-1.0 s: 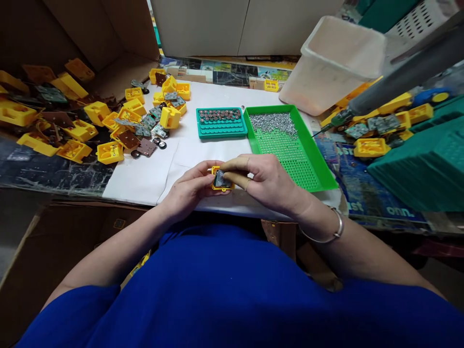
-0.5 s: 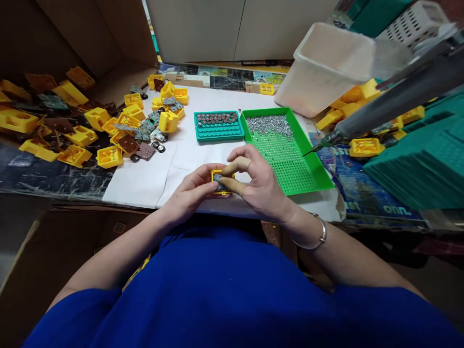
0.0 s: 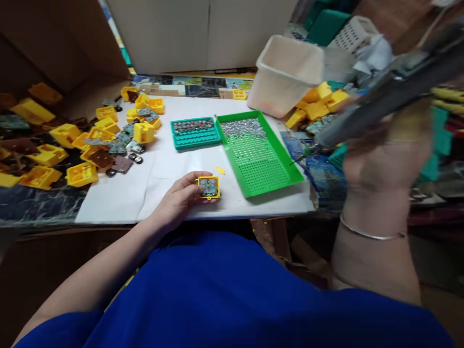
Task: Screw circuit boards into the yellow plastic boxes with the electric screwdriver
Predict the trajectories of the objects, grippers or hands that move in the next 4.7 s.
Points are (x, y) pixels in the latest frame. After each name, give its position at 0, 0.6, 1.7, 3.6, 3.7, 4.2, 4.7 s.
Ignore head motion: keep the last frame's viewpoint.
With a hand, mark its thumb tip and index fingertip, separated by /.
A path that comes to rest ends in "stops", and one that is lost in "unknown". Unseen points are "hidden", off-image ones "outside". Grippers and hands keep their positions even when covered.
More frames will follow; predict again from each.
yellow plastic box: (209, 188) (227, 186) (228, 186) (186, 180) (190, 183) (180, 187) (181, 186)
green circuit board: (209, 188) (227, 186) (228, 186) hidden hidden hidden hidden
gray electric screwdriver: (359, 85) (390, 66) (406, 55) (368, 80) stops
left hand: (210, 188)/(213, 177) (228, 184)/(229, 176) (228, 185)/(230, 176) (191, 178)/(195, 176) (196, 182)/(201, 174) (180, 184)/(185, 176) (195, 192)/(183, 171)

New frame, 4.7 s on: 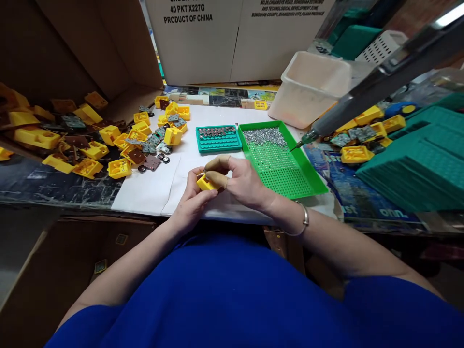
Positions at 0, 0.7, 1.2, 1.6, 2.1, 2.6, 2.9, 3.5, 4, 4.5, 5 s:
yellow plastic box: (206, 184) (209, 184) (207, 182) (208, 182) (207, 184) (199, 190) (202, 189) (210, 196) (222, 190) (222, 190) (223, 194)
small yellow battery cover: (241, 174) (241, 174) (241, 174) (240, 174) (239, 174) (238, 175) (229, 174) (222, 195) stops
left hand: (219, 190)/(209, 171) (214, 179)/(212, 174) (213, 182)/(207, 173) (217, 190)/(207, 172) (218, 193)/(211, 177) (203, 184)/(204, 181) (207, 183)/(206, 180) (217, 190)/(220, 189) (230, 196)/(228, 185) (232, 194)/(227, 185) (229, 199)/(228, 189)
right hand: (206, 174)/(205, 174) (228, 140)/(227, 142) (222, 140)/(222, 143) (212, 182)/(210, 182) (210, 182)/(212, 182) (239, 172)/(244, 180) (230, 175)/(226, 176) (228, 199)/(224, 203) (227, 191)/(224, 180) (226, 190)/(225, 181) (221, 192)/(224, 190)

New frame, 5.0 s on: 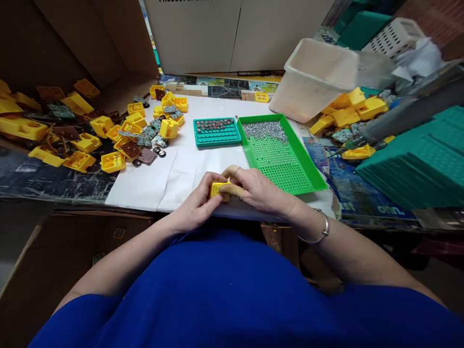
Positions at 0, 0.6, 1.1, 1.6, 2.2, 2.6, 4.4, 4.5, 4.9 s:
yellow plastic box: (220, 189) (230, 188) (241, 185) (244, 185) (242, 183) (240, 184) hidden hidden hidden
gray electric screwdriver: (410, 111) (417, 24) (420, 54) (432, 70) (441, 75) (369, 88) (355, 121) stops
yellow plastic box: (169, 129) (169, 129) (169, 129) (169, 129) (169, 129) (169, 129) (166, 143) (177, 185) (176, 198)
green circuit board: hidden hidden hidden hidden hidden hidden (148, 116) (177, 166) (179, 186)
small round black speaker: hidden hidden hidden hidden hidden hidden hidden (160, 158) (150, 184)
left hand: (226, 194)/(224, 184) (246, 182)/(238, 181) (256, 179)/(248, 182) (259, 180)/(250, 183) (249, 179)/(246, 177) (246, 180)/(246, 177) (161, 152)/(154, 140) (168, 187)/(172, 180) (162, 207)/(171, 203)
right hand: (218, 188)/(221, 186) (292, 118)/(293, 100) (335, 99)/(341, 96) (339, 102)/(323, 108) (369, 83)/(348, 102) (268, 132)/(270, 141) unknown

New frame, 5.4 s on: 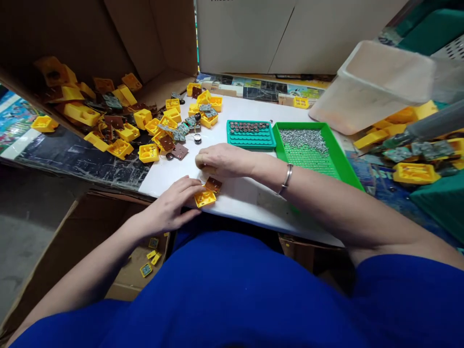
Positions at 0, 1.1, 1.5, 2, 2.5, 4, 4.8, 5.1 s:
yellow plastic box: (205, 198) (214, 190) (211, 192) (246, 188) (249, 185) (248, 183) (251, 187) (252, 188)
green circuit board: (213, 185) (229, 179) (229, 182) (244, 179) (265, 174) hidden (254, 187) (254, 188)
small round black speaker: (200, 165) (254, 191) (252, 195) (256, 193) (259, 191) (255, 187) hidden hidden
left hand: (200, 209)/(210, 192) (229, 192)/(213, 187) (206, 199)/(218, 184) (253, 204)/(250, 183) (263, 191)/(248, 177) (258, 183)/(253, 173) (250, 185)/(259, 177) (251, 187)/(261, 178)
right hand: (205, 169)/(202, 171) (250, 192)/(250, 191) (253, 194)/(253, 197) (257, 196)/(249, 191) (268, 189)/(254, 188) (268, 210)/(250, 207) (254, 189)/(249, 183) (255, 186)/(246, 181)

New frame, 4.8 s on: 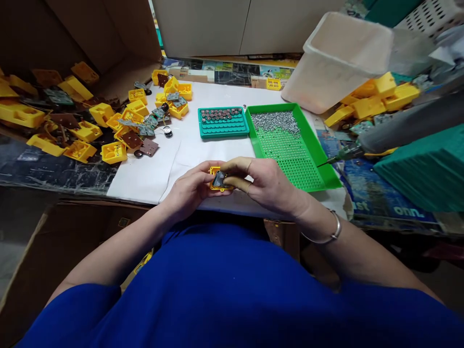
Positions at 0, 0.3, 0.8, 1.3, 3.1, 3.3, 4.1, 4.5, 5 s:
gray electric screwdriver: (413, 124) (413, 124) (413, 124) (413, 124) (438, 72) (444, 65) outside stops
yellow plastic box: (220, 180) (220, 180) (221, 181) (230, 181) (249, 183) (249, 182) (211, 169) (212, 174) (207, 172)
green circuit board: (219, 180) (221, 180) (221, 180) (230, 181) (249, 183) (249, 182) hidden hidden hidden
left hand: (217, 178)/(227, 168) (219, 180)/(230, 169) (223, 182)/(231, 170) (228, 181)/(236, 170) (248, 182)/(256, 173) (249, 181)/(256, 174) (218, 165)/(218, 166) (209, 164)/(217, 165) (215, 182)/(208, 161)
right hand: (223, 182)/(217, 176) (224, 178)/(216, 174) (219, 179)/(226, 175) (443, 58)/(410, 61) (281, 129)/(277, 139) unknown

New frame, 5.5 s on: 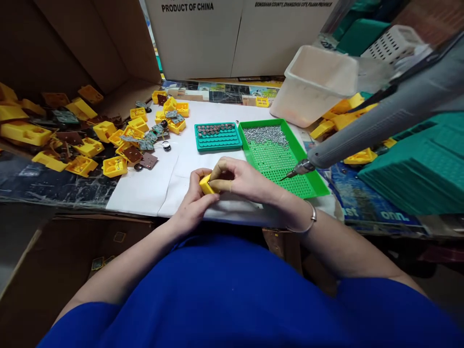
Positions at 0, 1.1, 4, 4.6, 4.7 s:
yellow plastic box: (208, 185) (204, 182) (209, 188) (210, 191) (212, 197)
handful of yellow plastic covers: hidden hidden hidden (299, 36) (265, 78)
left hand: (219, 196)/(211, 174) (210, 188)/(204, 172) (214, 181)/(217, 187) (217, 184)/(217, 186) (219, 188)/(219, 190)
right hand: (211, 185)/(213, 184) (219, 131)/(217, 123) unknown

